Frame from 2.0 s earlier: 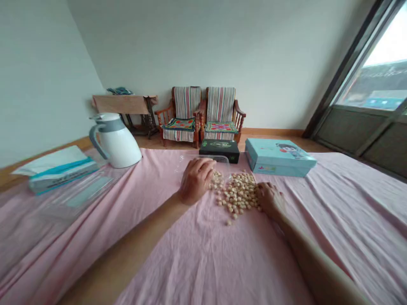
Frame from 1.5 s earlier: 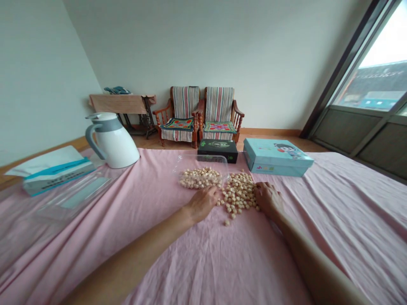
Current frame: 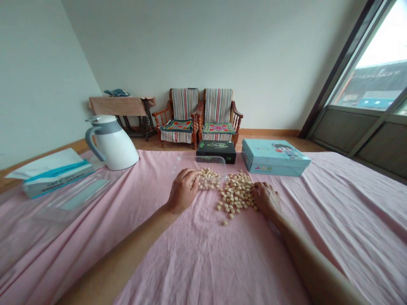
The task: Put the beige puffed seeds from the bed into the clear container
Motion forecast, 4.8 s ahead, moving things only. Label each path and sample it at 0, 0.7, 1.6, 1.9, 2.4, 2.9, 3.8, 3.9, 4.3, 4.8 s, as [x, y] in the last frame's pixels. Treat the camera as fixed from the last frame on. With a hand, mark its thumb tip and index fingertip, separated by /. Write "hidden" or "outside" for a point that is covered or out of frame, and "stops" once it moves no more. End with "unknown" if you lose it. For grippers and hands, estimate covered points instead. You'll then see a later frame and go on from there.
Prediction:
left hand: [197, 177]/[203, 174] [188, 206]/[194, 205] [189, 207]/[194, 208] [189, 208]/[194, 208] [189, 208]/[194, 209] [186, 205]/[191, 204] [178, 195]/[178, 178] stops
right hand: [255, 188]/[254, 187] [265, 182]/[257, 178] [244, 204]/[238, 206] [237, 182]/[234, 178] [242, 211]/[239, 213] [230, 207]/[227, 209] [235, 215]/[234, 219] [238, 218]/[235, 222] [233, 178]/[230, 175] [231, 209]/[230, 213]

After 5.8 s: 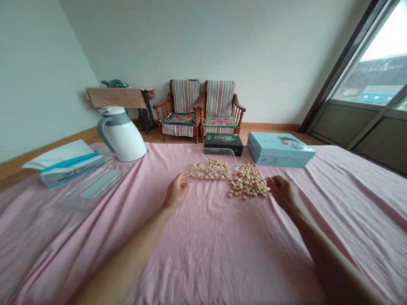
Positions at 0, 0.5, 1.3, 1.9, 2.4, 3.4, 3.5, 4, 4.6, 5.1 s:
pile of beige puffed seeds: [247, 181] [247, 181] [244, 179] [241, 185] [241, 188] [247, 189] stops
clear plastic container: [211, 165] [211, 165] [212, 164] [210, 162] [211, 160] [222, 160] stops
left hand: [188, 184]/[189, 173] [195, 189]/[201, 184] [205, 173]/[207, 168] [200, 167]/[201, 168] [201, 167]/[201, 167] [212, 195]/[216, 197] [213, 188]/[216, 191] [218, 184]/[222, 183] [213, 159]/[215, 153] [219, 191]/[224, 190]
right hand: [268, 179]/[267, 185] [265, 186]/[257, 183] [239, 185]/[240, 173] [238, 181]/[233, 175] [237, 164]/[237, 161] [270, 176]/[267, 174] [271, 177]/[269, 174] [268, 177]/[266, 177] stops

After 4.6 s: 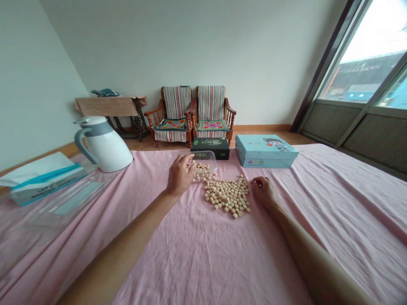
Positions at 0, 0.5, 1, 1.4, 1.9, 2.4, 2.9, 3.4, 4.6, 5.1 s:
clear plastic container: [196, 168] [196, 168] [196, 168] [196, 168] [196, 168] [196, 168] [196, 168] [194, 170] [185, 178] [185, 178]
left hand: [195, 166]/[197, 160] [205, 198]/[210, 196] [200, 179]/[203, 177] [203, 189]/[208, 189] [207, 180]/[209, 180] [209, 202]/[210, 199] [199, 166]/[197, 163] [194, 176]/[196, 174] [213, 212]/[217, 214] [211, 212]/[217, 213]

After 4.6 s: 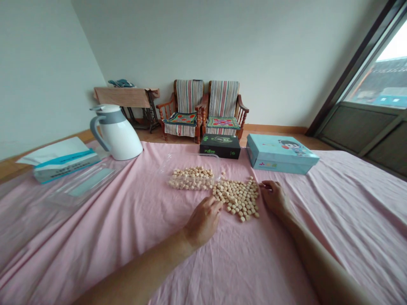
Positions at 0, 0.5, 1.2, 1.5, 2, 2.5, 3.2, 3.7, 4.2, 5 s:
left hand: [218, 211]/[223, 215] [216, 212]/[223, 213] [198, 166]/[202, 160] [215, 203]/[220, 201] [212, 189]/[215, 189] [215, 200]/[219, 199] [220, 187]/[226, 187] [223, 194]/[226, 194] [214, 188]/[219, 188] [208, 169]/[210, 162]

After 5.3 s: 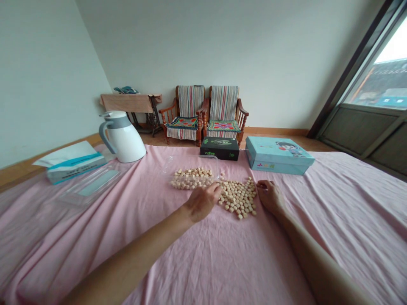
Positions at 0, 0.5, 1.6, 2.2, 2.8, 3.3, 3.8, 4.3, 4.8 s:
left hand: [215, 194]/[219, 196] [215, 198]/[218, 200] [211, 175]/[214, 173] [224, 211]/[227, 211] [205, 171]/[206, 167] [209, 180]/[210, 176] [214, 195]/[217, 197] [215, 175]/[220, 173] [217, 188]/[220, 190]
right hand: [260, 188]/[257, 184] [260, 188]/[257, 184] [260, 187]/[257, 184] [259, 187]/[257, 184] [247, 189]/[241, 185] [248, 188]/[245, 185] stops

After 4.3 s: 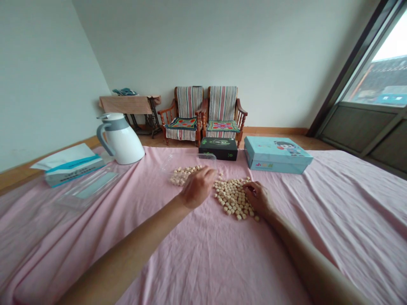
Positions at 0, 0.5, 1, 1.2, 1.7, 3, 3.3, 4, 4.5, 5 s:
left hand: [213, 176]/[217, 173] [215, 189]/[218, 191] [210, 171]/[215, 164] [216, 193]/[219, 195] [217, 196]/[219, 196] [215, 183]/[219, 184] [214, 193]/[219, 194] [217, 187]/[220, 189] [218, 195]/[220, 196] [215, 188]/[219, 189]

